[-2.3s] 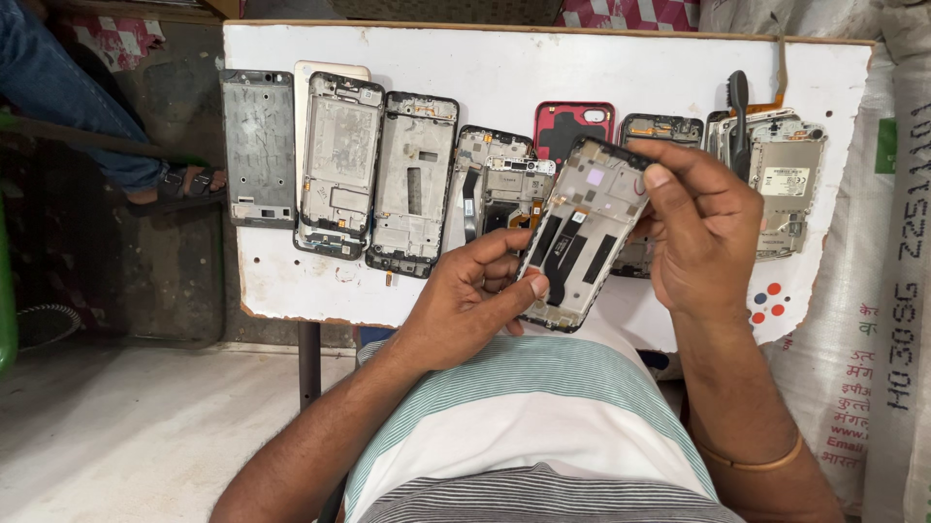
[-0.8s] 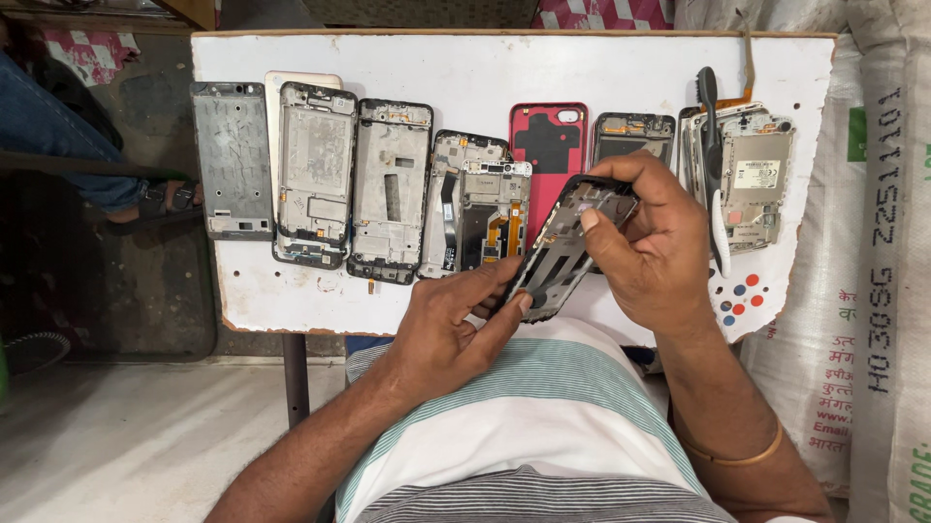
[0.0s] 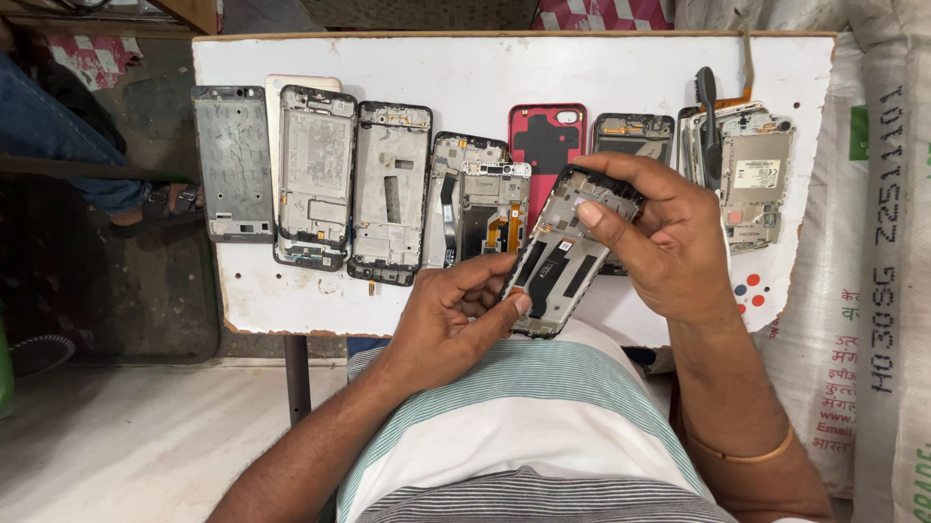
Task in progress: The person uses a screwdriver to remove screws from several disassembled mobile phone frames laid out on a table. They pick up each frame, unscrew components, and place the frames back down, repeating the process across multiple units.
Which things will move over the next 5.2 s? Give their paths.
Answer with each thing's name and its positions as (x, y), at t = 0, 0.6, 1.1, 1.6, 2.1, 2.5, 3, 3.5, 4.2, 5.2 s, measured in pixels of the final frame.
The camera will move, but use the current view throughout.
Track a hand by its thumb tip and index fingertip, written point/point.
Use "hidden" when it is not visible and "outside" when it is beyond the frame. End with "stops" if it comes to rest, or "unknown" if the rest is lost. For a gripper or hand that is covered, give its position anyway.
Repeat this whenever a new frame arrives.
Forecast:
phone frame with black ribbon cable: (570, 251) (564, 246) (554, 239) (551, 243) (529, 234) (550, 236) (563, 226) (554, 207) (544, 182) (532, 186)
left hand: (521, 302)/(531, 267) (508, 291)/(520, 253) (503, 289)/(512, 245) (504, 288)/(512, 247) (483, 265)/(492, 234) (492, 282)/(491, 224) (488, 292)/(497, 217) (483, 278)/(488, 206) (491, 282)/(484, 209) (490, 282)/(481, 203)
right hand: (585, 214)/(585, 165) (610, 200)/(592, 149) (606, 223)/(632, 181) (575, 243)/(704, 124) (584, 260)/(610, 175) (635, 221)/(647, 201) (653, 207)/(664, 196) (613, 207)/(633, 149) (589, 165)/(616, 112) (573, 152)/(594, 97)

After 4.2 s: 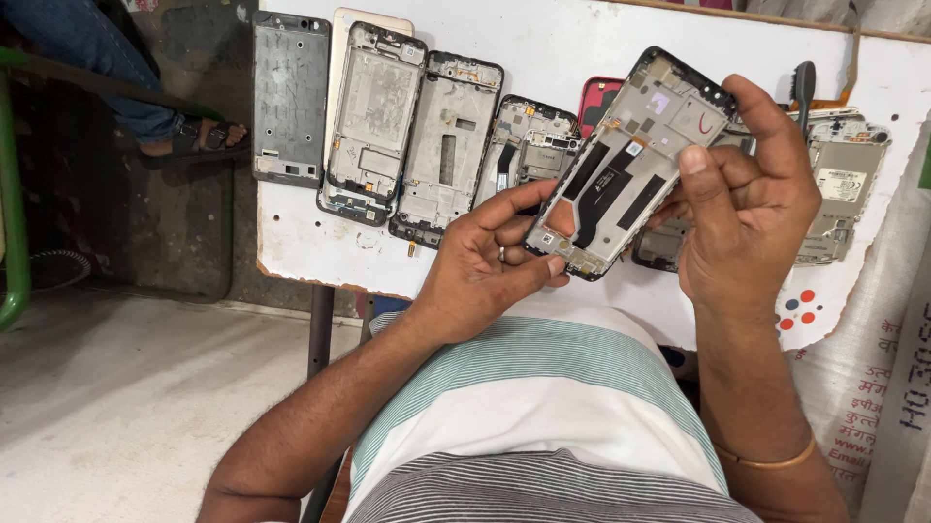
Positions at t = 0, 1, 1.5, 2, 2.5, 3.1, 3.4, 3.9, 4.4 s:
phone frame with black ribbon cable: (630, 163) (616, 165) (627, 164) (632, 162) (636, 165) (571, 219) (556, 203) (559, 187) (559, 192)
left hand: (553, 261)/(556, 184) (553, 261)/(553, 177) (553, 264)/(563, 179) (550, 249)/(566, 180) (551, 258)/(567, 188) (547, 234)/(551, 216) (535, 219)/(539, 201) (527, 225)/(541, 195) (521, 217)/(538, 189)
right hand: (686, 149)/(726, 95) (670, 133)/(702, 77) (684, 133)/(716, 75) (691, 129)/(719, 73) (695, 134)/(727, 78) (617, 190)/(637, 124) (608, 207)/(635, 149) (553, 264)/(565, 230) (565, 281)/(563, 261)

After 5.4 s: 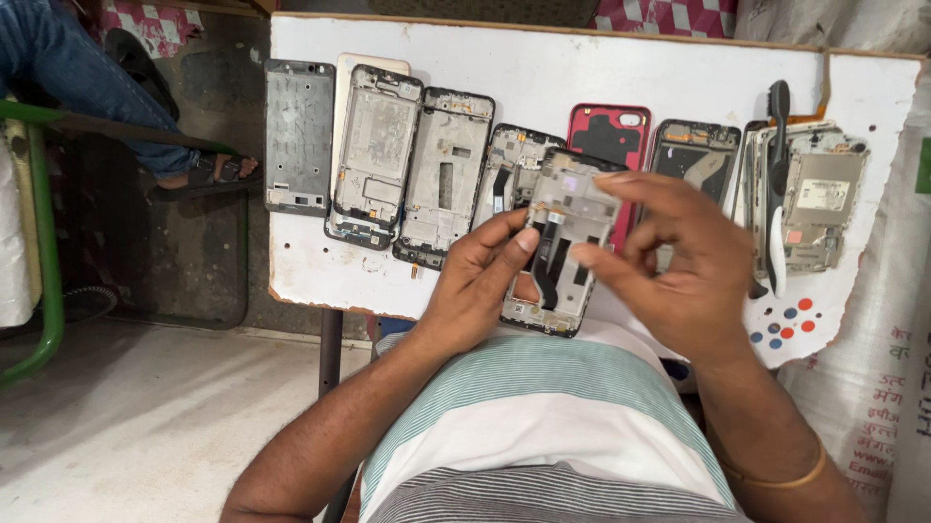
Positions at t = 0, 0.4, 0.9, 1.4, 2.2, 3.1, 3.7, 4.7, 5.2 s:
phone frame with black ribbon cable: (563, 241) (552, 215) (551, 226) (511, 199) (535, 185) (540, 206) (545, 244) (539, 241) (436, 200)
yellow and black screwdriver: (727, 255) (727, 255) (727, 255) (727, 255) (807, 232) (744, 212) (645, 235) (678, 254) (762, 245)
left hand: (532, 238)/(554, 220) (542, 254)/(536, 199) (542, 263)/(528, 206) (510, 236)/(495, 187) (536, 216)/(519, 168) (523, 219)/(520, 184) (493, 186)/(503, 162) (512, 205)/(506, 142) (398, 137)/(426, 109)
right hand: (594, 254)/(621, 197) (580, 325)/(577, 299) (523, 349)/(514, 337) (570, 360)/(573, 355) (756, 262)/(762, 237) (700, 225)/(680, 209) (622, 218)/(600, 214) (670, 265)/(674, 243) (735, 250)/(733, 238)

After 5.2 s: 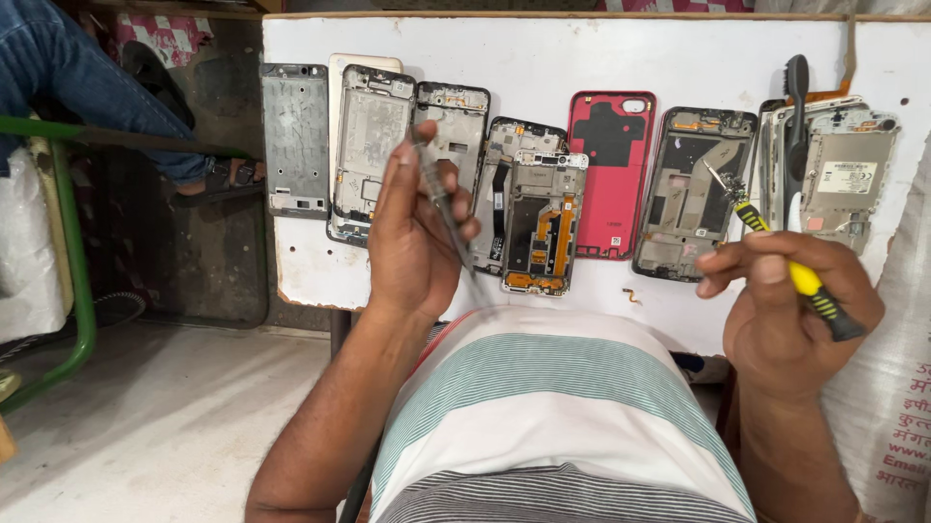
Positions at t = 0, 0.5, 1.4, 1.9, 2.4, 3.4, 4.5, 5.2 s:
phone frame with black ribbon cable: (448, 218) (641, 246) (637, 242) stops
yellow and black screwdriver: (788, 261) (763, 258) (725, 261) (699, 299) (655, 316) (607, 210) (636, 187) (662, 135)
phone frame with solid silver plate: (372, 144) (372, 144) (362, 154) (426, 200) (493, 225) (564, 253) (594, 277) (527, 238)
left hand: (407, 159)/(435, 128) (557, 215)/(552, 149) (393, 183)/(303, 106) (357, 204)/(439, 162) (434, 218)/(510, 188) (517, 265)/(530, 216) (509, 279)/(589, 255) (473, 207)/(561, 203)
right hand: (759, 261)/(756, 248) (696, 253)/(732, 253) (679, 254)/(701, 259) (716, 318)/(691, 271) (673, 316)/(651, 277) (653, 226)/(637, 228) (641, 237)/(658, 245) (641, 186)/(634, 164)

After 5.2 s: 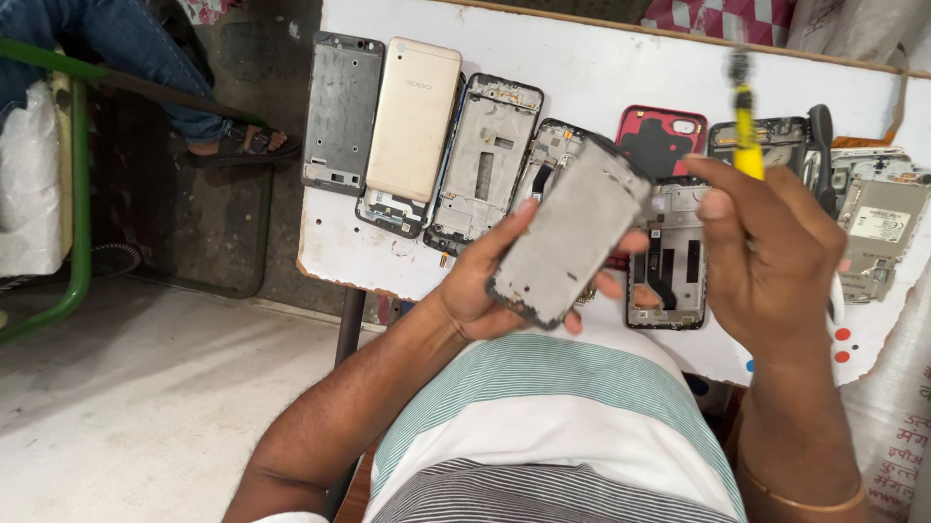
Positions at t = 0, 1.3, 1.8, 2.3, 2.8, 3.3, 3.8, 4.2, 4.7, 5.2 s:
yellow and black screwdriver: (746, 142) (759, 262) (786, 272) (516, 40) (570, 200) (739, 365) (689, 396) (722, 411) (774, 378) (753, 322)
phone frame with solid silver plate: (570, 232) (569, 221) (540, 202) (286, 139) (394, 272) (498, 368) (524, 159) stops
phone frame with rectangular cutouts: (484, 166) (484, 166) (484, 166) (484, 166) (502, 283) (636, 410) (625, 444) (588, 402) (579, 254) (610, 243)
left hand: (526, 194)/(612, 202) (531, 191)/(610, 189) (506, 194)/(570, 163) (251, 132)/(285, 101) (413, 269)/(405, 235) (526, 388)/(520, 343) (580, 412)/(589, 405) (550, 367)/(614, 379) (517, 215)/(617, 224) (553, 192)/(659, 205)
right hand: (704, 194)/(699, 171) (754, 276)/(757, 257) (786, 289)/(781, 276) (476, 163)/(505, 73) (529, 247)/(562, 207) (695, 393)/(735, 377) (666, 430)/(694, 413) (720, 417)/(702, 404) (777, 382)/(775, 380) (730, 331)/(729, 298)

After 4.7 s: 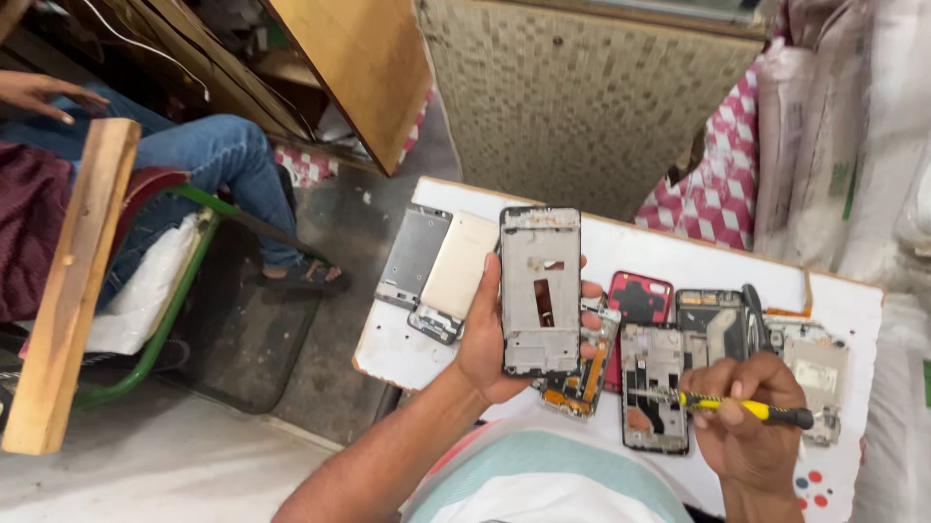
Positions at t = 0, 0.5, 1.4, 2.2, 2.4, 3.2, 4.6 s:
yellow and black screwdriver: (735, 407) (695, 355) (703, 288) (628, 291) (613, 279) (634, 318) (651, 289)
phone frame with rectangular cutouts: (541, 291) (564, 281) (551, 241) (556, 263) (562, 268) (528, 233) (577, 275)
left hand: (484, 255)/(576, 262) (513, 235)/(608, 246) (548, 237)/(546, 202) (512, 212)/(599, 217) (522, 230)/(595, 241) (484, 210)/(547, 171) (531, 221)/(612, 238)
right hand: (736, 411)/(737, 408) (675, 364)/(674, 332) (689, 290)/(690, 266) (607, 288)/(615, 261) (589, 281)/(594, 252) (613, 309)/(605, 287) (633, 297)/(625, 265)

